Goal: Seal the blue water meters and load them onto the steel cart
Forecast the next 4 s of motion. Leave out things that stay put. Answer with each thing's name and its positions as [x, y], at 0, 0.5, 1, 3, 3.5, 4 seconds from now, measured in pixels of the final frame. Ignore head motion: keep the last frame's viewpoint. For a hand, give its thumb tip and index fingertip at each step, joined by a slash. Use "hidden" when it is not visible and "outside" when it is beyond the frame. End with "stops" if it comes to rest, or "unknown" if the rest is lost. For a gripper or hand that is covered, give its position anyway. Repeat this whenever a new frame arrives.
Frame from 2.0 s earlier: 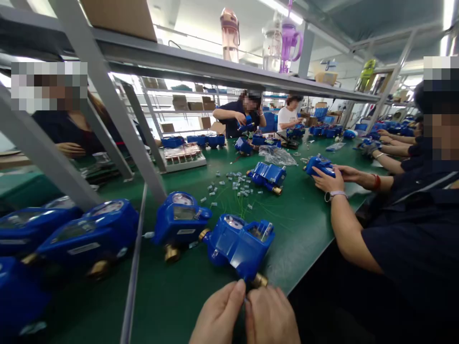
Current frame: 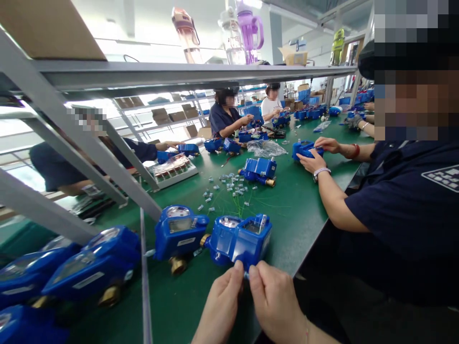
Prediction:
blue water meter: [239, 240] [235, 252] [205, 287] [204, 295] stops
small plastic seal with green wire: hidden hidden hidden [259, 341] [234, 318] [228, 320]
left hand: [241, 260]/[246, 289] [215, 282]/[205, 262] [167, 289]/[179, 278] outside [241, 327]/[252, 321] [236, 327]/[252, 323]
right hand: [257, 270]/[255, 286] [261, 250]/[265, 225] [240, 270]/[230, 262] [257, 331]/[248, 328] [220, 332]/[221, 332] [218, 332]/[217, 331]

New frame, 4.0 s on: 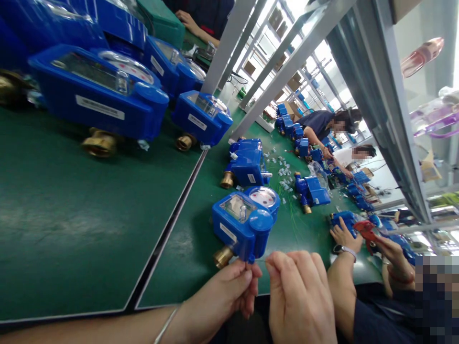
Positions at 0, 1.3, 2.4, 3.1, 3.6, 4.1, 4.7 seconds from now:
small plastic seal with green wire: [264, 261] [287, 310] [283, 308] [277, 316] [277, 314] [273, 320] [263, 323]
left hand: [257, 269]/[259, 279] outside [265, 323]/[242, 343] [265, 322]/outside [265, 324]/outside [254, 314]/[258, 331] [260, 322]/[263, 327]
right hand: [275, 267]/[269, 264] [290, 322]/[283, 290] [292, 334]/[285, 297] outside/[279, 307] outside/[278, 307] outside/[286, 298] [270, 335]/[261, 313]

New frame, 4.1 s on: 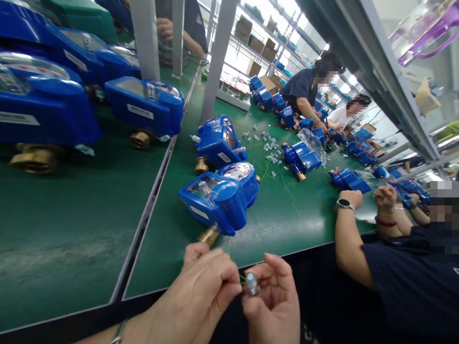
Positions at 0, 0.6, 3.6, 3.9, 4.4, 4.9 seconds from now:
small plastic seal with green wire: [251, 284] [241, 288] [225, 291] [226, 285] [225, 275] [227, 266]
left hand: [231, 284]/[234, 297] [238, 289]/[242, 292] [225, 282]/[214, 310] [226, 282]/[216, 307] [226, 267]/[215, 293] [229, 255]/[215, 283]
right hand: [252, 311]/[268, 261] [248, 297]/[238, 281] unknown

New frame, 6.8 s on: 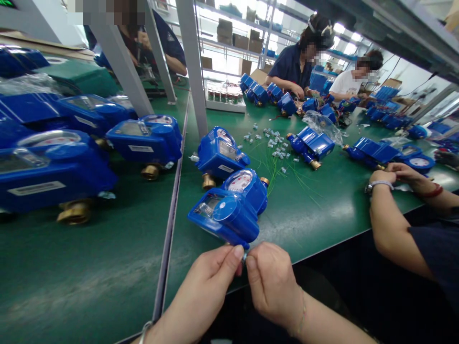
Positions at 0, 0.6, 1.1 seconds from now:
right hand: [251, 263]/[246, 272] [255, 265]/[249, 256] [253, 267]/[248, 259]

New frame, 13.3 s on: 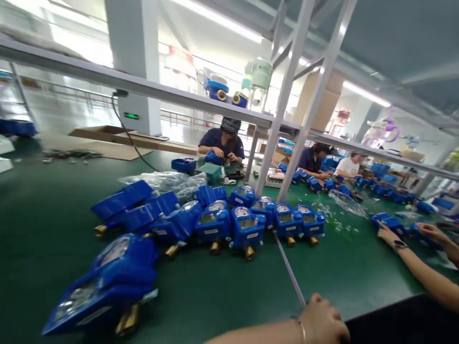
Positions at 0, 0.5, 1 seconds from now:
left hand: [345, 343]/[348, 337] [322, 303]/[324, 300] [310, 241]/[315, 243]

